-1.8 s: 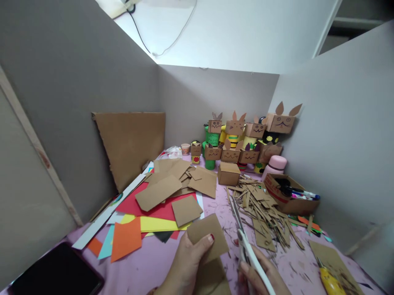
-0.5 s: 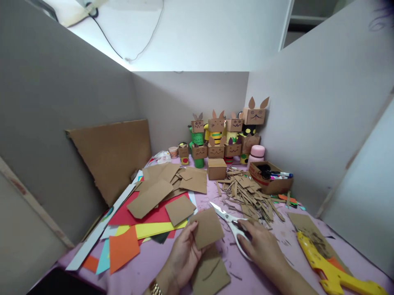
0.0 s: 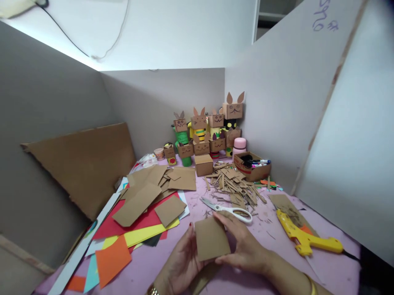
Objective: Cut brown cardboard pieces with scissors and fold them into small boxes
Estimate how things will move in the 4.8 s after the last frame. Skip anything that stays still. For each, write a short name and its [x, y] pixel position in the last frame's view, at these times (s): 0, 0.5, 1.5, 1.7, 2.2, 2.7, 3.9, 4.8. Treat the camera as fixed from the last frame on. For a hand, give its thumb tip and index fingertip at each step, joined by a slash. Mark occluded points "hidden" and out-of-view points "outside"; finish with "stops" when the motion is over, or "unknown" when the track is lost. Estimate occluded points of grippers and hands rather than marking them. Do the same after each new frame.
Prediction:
small brown cardboard square: [212, 238] [199, 249] [190, 224] [191, 220] [198, 188] [201, 178] [173, 180] [205, 197]
white-handled scissors: [227, 211] [227, 211] [227, 211] [227, 211] [227, 211] [227, 211] [219, 207] [227, 188]
left hand: [196, 224]/[213, 225] [177, 242]/[207, 230] [193, 226]/[188, 210] [191, 216]/[187, 207] [192, 186]/[186, 177] [194, 189]/[194, 189] [170, 183]/[166, 183] [205, 198]/[201, 190]
right hand: [216, 268]/[212, 216] [223, 258]/[214, 215] [222, 224]/[217, 216] [221, 218]/[215, 210] [205, 191]/[205, 198] [217, 186]/[213, 193] [229, 217]/[223, 211] [218, 208]/[220, 191]

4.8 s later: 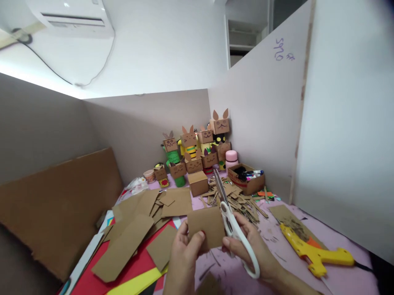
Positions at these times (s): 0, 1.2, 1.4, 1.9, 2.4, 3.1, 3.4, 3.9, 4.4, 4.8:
small brown cardboard square: [206, 228] [212, 238] [207, 230] [209, 227] [183, 223] [176, 223] [193, 226] [208, 234] [210, 230] [207, 234]
white-handled scissors: [228, 215] [236, 205] [235, 207] [234, 212] [219, 236] [214, 243] [223, 228] [234, 217] [235, 212] [226, 218]
left hand: [206, 230]/[200, 219] [218, 244]/[209, 221] [210, 233]/[201, 217] [210, 229]/[202, 217] [193, 223]/[183, 211] [185, 220]/[172, 208] [202, 232]/[196, 216] [221, 245]/[215, 224] [195, 221]/[197, 216] [202, 228]/[195, 222]
right hand: [222, 240]/[221, 217] [230, 230]/[228, 210] [227, 231]/[227, 213] [226, 235]/[227, 214] [223, 267]/[209, 239] [219, 278]/[207, 253] [219, 247]/[216, 231] [225, 242]/[224, 220] [224, 234]/[225, 219] [219, 236]/[221, 222]

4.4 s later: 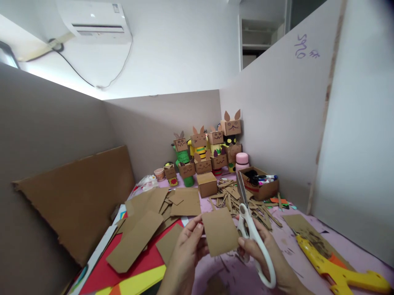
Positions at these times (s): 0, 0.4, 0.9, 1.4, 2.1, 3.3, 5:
small brown cardboard square: [220, 232] [217, 236] [211, 236] [207, 229] [213, 235] [213, 241] [183, 222]
white-handled scissors: [247, 216] [236, 221] [239, 221] [238, 223] [237, 222] [232, 225] hidden
left hand: [206, 221]/[207, 216] [211, 229]/[204, 223] [206, 231]/[199, 228] [202, 229]/[193, 224] [206, 231]/[199, 228] [217, 242]/[211, 229] [187, 219]/[177, 210]
right hand: [235, 239]/[236, 223] [229, 239]/[230, 225] [231, 234]/[235, 227] [230, 235]/[233, 227] [227, 234]/[231, 225] [226, 245]/[226, 226] unknown

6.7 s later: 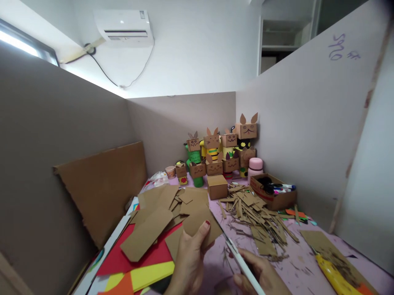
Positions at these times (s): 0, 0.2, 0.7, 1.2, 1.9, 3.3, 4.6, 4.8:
small brown cardboard square: [201, 229] [201, 229] [207, 232] [209, 233] [207, 237] [213, 244] [228, 269] [225, 266]
white-handled scissors: [235, 252] [234, 251] [235, 250] [237, 252] [236, 255] [239, 257] [247, 238] [256, 226]
left hand: [207, 222]/[197, 210] [207, 222]/[198, 212] [213, 225]/[204, 215] [216, 228]/[209, 221] [212, 225]/[209, 225] [217, 228]/[214, 228] [239, 265]/[228, 257] [236, 256]/[225, 252]
right hand: [232, 279]/[223, 258] [232, 279]/[223, 259] [232, 275]/[225, 257] [232, 274]/[225, 258] [233, 278]/[224, 259] [233, 278]/[225, 256] [241, 265]/[239, 236] [244, 248]/[243, 227]

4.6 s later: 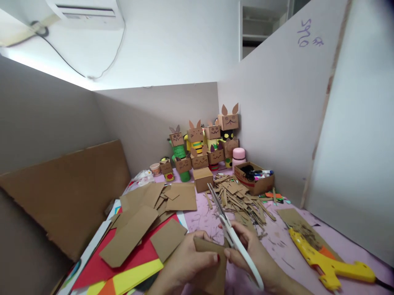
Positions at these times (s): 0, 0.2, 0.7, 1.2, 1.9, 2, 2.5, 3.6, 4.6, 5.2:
small brown cardboard square: [210, 261] [207, 259] [218, 232] [209, 235] [205, 235] [210, 240] [208, 237] [178, 216] [185, 222] [191, 224]
white-handled scissors: [228, 228] [236, 215] [247, 212] [233, 223] [236, 220] [238, 216] [238, 214] [214, 243] [218, 241] [221, 239]
left hand: [220, 254]/[210, 249] [217, 247]/[207, 244] [214, 230]/[216, 228] [223, 238]/[216, 225] [215, 240]/[211, 228] [222, 247]/[219, 233] [218, 243]/[216, 229] [187, 217]/[178, 206] [196, 222]/[190, 212] [201, 226]/[193, 211]
right hand: [222, 254]/[220, 227] [225, 238]/[225, 217] [231, 223]/[235, 212] [220, 243]/[225, 219] [223, 235]/[228, 216] [225, 233]/[229, 215] [225, 230]/[228, 214] [217, 272]/[206, 248] [215, 270]/[207, 247] [217, 264]/[209, 245]

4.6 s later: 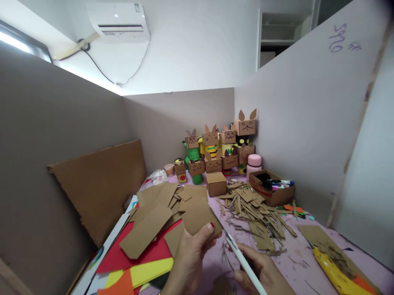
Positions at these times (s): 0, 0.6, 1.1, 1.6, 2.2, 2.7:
small brown cardboard square: [201, 222] [207, 225] [208, 226] [226, 242] [203, 220] [194, 217]
white-handled scissors: [234, 246] [237, 245] [235, 243] [255, 227] [234, 239] [228, 248]
left hand: [213, 223]/[206, 213] [218, 228]/[208, 212] [218, 228]/[209, 215] [233, 239]/[230, 229] [208, 223]/[201, 214] [199, 220]/[191, 210]
right hand: [232, 275]/[222, 250] [234, 269]/[224, 249] [231, 264]/[225, 249] [243, 245]/[245, 225] [234, 261]/[225, 244] [230, 281]/[219, 261]

